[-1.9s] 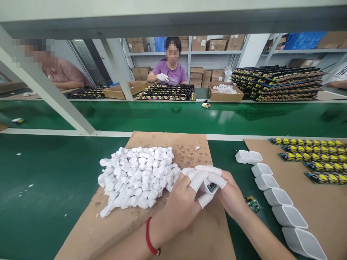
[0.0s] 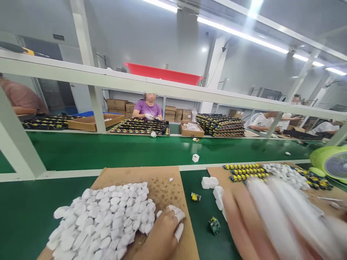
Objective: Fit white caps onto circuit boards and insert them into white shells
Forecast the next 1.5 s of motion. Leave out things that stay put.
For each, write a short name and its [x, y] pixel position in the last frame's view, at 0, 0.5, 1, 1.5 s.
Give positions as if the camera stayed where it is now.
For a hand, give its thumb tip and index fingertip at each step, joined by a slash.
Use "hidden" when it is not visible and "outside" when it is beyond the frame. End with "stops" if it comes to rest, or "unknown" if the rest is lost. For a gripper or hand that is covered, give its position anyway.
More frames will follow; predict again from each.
small circuit board with yellow transformer: [196, 196] [196, 196] [197, 189] [183, 200]
left hand: [175, 224]/[184, 224] [181, 212]/[185, 198] [198, 189]/[196, 191] [185, 193]/[182, 201]

